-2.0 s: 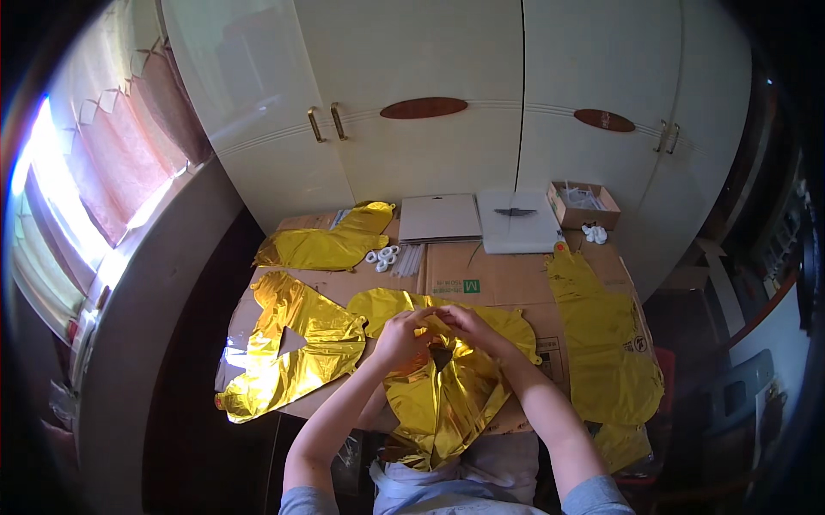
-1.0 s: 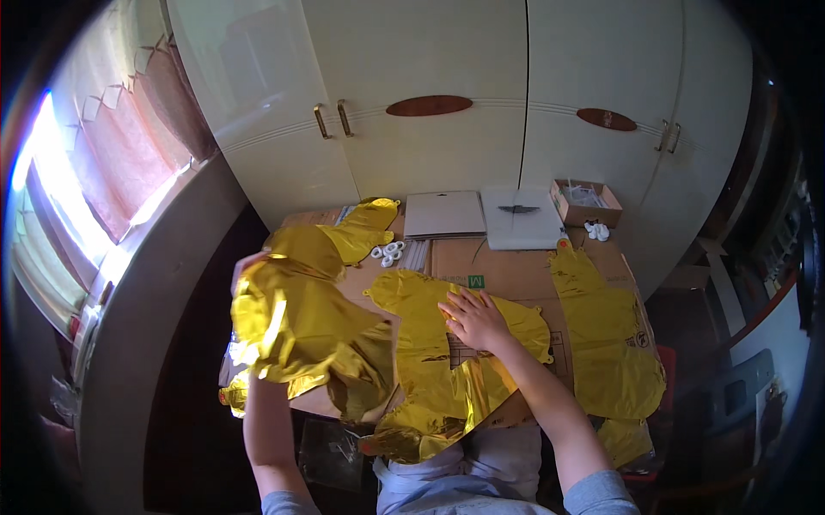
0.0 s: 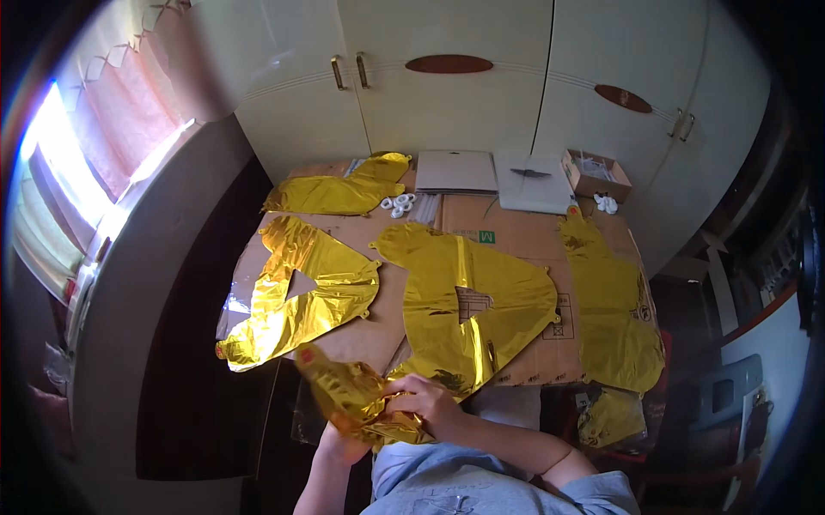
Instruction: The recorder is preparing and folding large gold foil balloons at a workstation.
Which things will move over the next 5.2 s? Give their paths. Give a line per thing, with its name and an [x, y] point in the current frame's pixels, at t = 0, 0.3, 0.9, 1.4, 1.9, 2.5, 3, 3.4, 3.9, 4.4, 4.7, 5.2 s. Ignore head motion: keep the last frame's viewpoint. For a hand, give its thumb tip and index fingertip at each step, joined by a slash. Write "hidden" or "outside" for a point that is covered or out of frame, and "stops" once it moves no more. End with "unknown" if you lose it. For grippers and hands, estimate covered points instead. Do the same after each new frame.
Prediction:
gold foil letter A balloon: [358, 399] [342, 434] [320, 444] [327, 428] hidden hidden [345, 439] stops
left hand: [343, 396]/[372, 384] [403, 466]/[316, 434] [314, 446]/[318, 437] [335, 426]/[331, 427] [358, 428]/[354, 428] [357, 431]/[353, 430] [301, 387]/[301, 382] [497, 366]/[497, 332] [524, 336]/[517, 296] [524, 339]/[521, 297] [524, 338]/[519, 296] [532, 320]/[515, 305]
right hand: [396, 420]/[387, 411] [356, 449]/[342, 433] [346, 471]/[325, 456] [383, 491]/[362, 460] [397, 471]/[370, 452] [383, 476]/[374, 457] [534, 334]/[527, 317] [527, 323]/[522, 295] [527, 314]/[524, 295] [543, 319]/[534, 300] [534, 312]/[534, 302] [528, 295]/[524, 278]

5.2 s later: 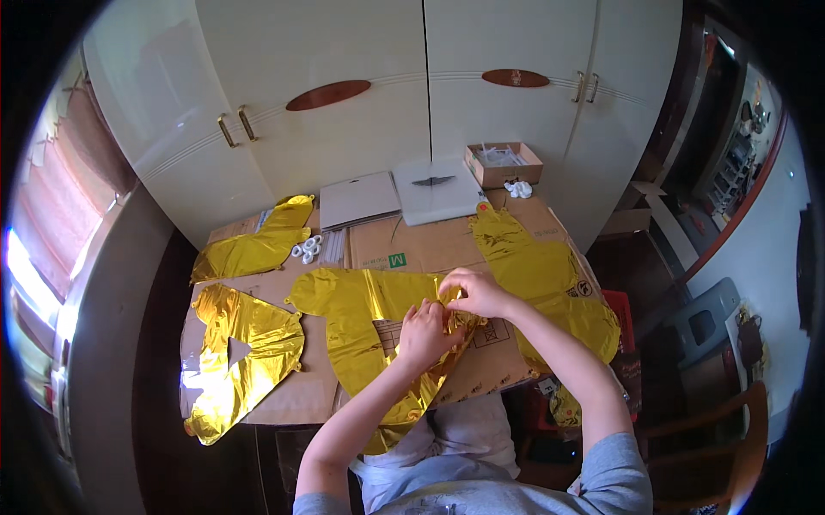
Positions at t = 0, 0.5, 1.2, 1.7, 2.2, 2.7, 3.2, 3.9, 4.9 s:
gold foil letter A balloon: [384, 341] [391, 343] [383, 355] [348, 362] [359, 348] [359, 348] [380, 354] [386, 349] [380, 345]
left hand: [461, 330]/[440, 319] [446, 303]/[437, 304] [387, 297]/[381, 301] [282, 351]/[285, 347] [368, 360]/[358, 332] [441, 377]/[436, 337] [435, 310]/[423, 313] [414, 310]/[412, 313] [402, 328]/[393, 319]
right hand: [450, 307]/[441, 291] [444, 322]/[451, 304] [446, 321]/[440, 297] [449, 320]/[443, 294] [456, 310]/[464, 290] [454, 309]/[458, 306] [446, 321]/[445, 313] [463, 312]/[471, 292] [460, 315]/[463, 314]

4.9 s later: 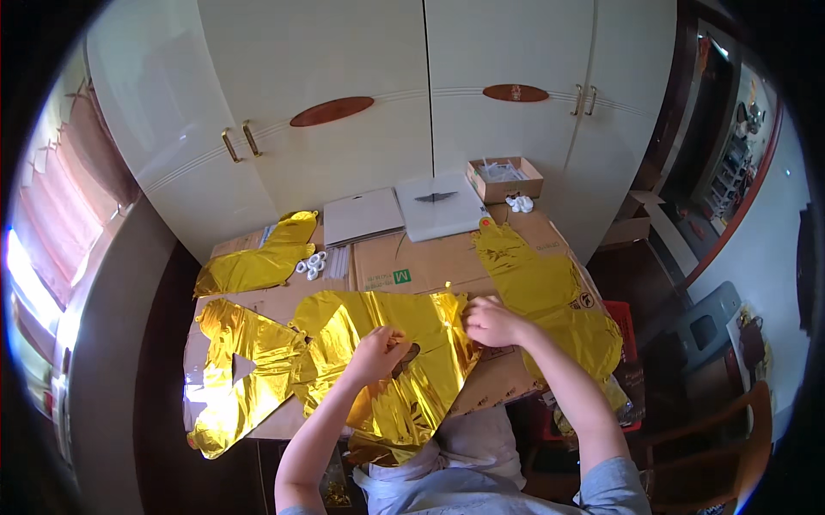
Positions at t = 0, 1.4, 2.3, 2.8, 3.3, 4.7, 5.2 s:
gold foil letter A balloon: [387, 360] [387, 366] [370, 369] [371, 370] [363, 367] [366, 376] [377, 368]
left hand: [408, 343]/[399, 335] [408, 318]/[405, 310] [341, 343]/[340, 337] [345, 335]/[341, 329] [328, 345]/[324, 339] [319, 388]/[301, 363] [435, 339]/[432, 331]
right hand: [466, 330]/[468, 329] [429, 315]/[419, 298] [421, 308]/[406, 301] [423, 304]/[403, 289] [418, 305]/[397, 299] [452, 304]/[455, 276] [457, 323]/[457, 312]

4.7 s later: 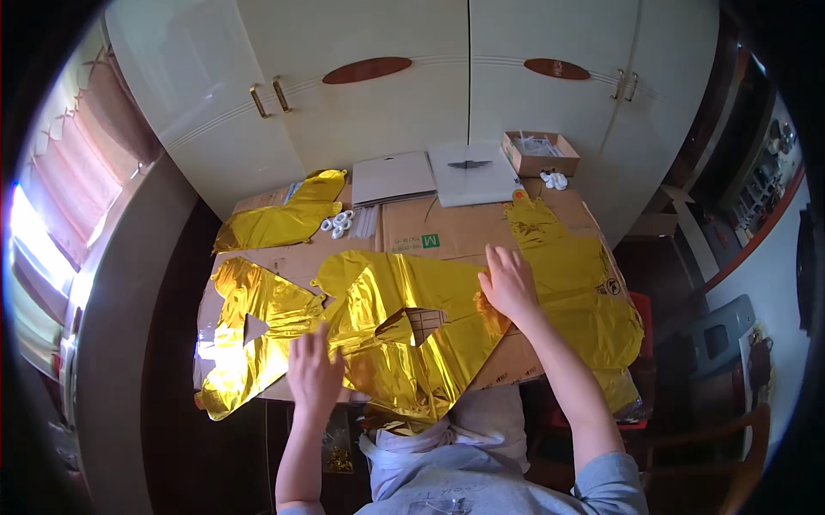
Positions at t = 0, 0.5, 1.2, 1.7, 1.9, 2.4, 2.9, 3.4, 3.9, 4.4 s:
gold foil letter A balloon: [387, 341] [398, 334] [403, 336] [404, 338] [404, 338] [406, 338] [404, 335] [390, 338] [394, 336] [385, 335]
left hand: [336, 351]/[319, 323] [461, 309]/[459, 300] [449, 284]/[442, 296] [457, 280]/[452, 289] [451, 279]/[448, 286] [440, 284]/[428, 291] [417, 281]/[408, 290] [368, 286]/[361, 297] [377, 280]/[374, 287] [349, 291]/[347, 299]
right hand: [481, 274]/[486, 246] [485, 294]/[485, 283] [460, 314]/[460, 294] [473, 313]/[490, 312] [494, 303]/[507, 308] [497, 298]/[496, 287] [456, 303]/[460, 271] [451, 314]/[461, 268] [436, 280]/[435, 263] [437, 278]/[429, 263]

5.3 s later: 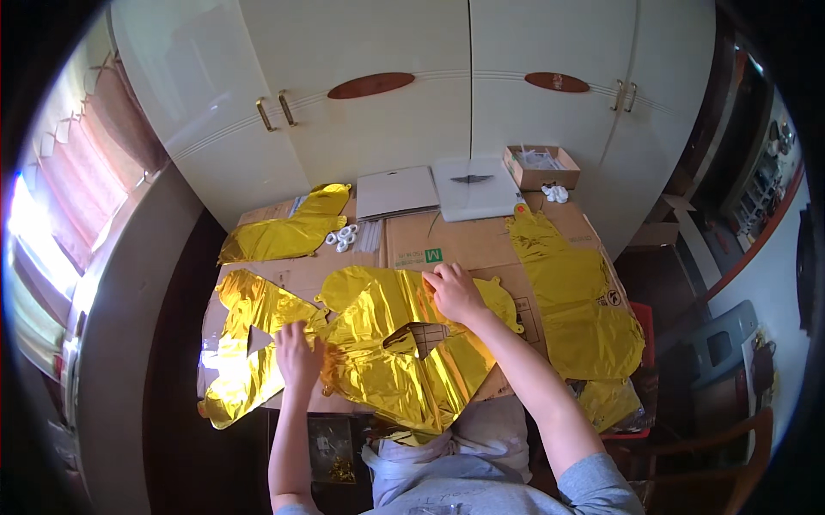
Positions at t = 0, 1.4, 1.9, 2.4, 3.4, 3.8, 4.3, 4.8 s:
gold foil letter A balloon: [387, 350] [379, 366] [387, 365] [390, 361] [388, 364] [387, 362] [388, 363] [395, 355]
left hand: [314, 339]/[303, 325] [354, 301]/[353, 293] [366, 299]/[361, 299] [367, 299]/[364, 295] [369, 299]/[368, 294] [369, 298]/[369, 294] [367, 296]/[370, 294] [360, 301]/[356, 293]
right hand: [438, 289]/[428, 273] [378, 334]/[385, 299] [383, 329]/[387, 302] [380, 294]/[377, 282] [378, 286]/[381, 285] [381, 285]/[380, 287] [384, 286]/[380, 285] [414, 274]/[409, 279]

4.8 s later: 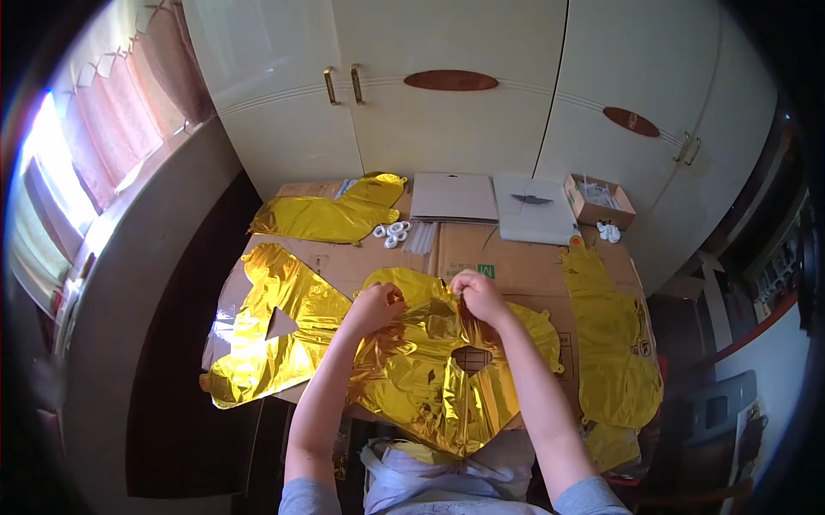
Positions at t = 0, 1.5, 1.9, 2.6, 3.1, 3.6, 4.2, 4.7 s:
gold foil letter A balloon: [425, 367] [330, 375] [157, 328] [259, 317] [279, 313] [280, 335] [292, 327] [286, 323]
left hand: [400, 305]/[396, 295] [250, 321]/[251, 317] [82, 304]/[75, 277] [341, 306]/[336, 301] [349, 306]/[349, 291] [339, 301]/[340, 289] [334, 297]/[320, 273] [408, 304]/[391, 275]
right hand: [462, 288]/[456, 292] [479, 348]/[480, 307] [494, 331]/[494, 292] [492, 319]/[499, 283] [501, 308]/[515, 274] [516, 307]/[540, 281] [522, 303]/[529, 298] [497, 318]/[501, 296]

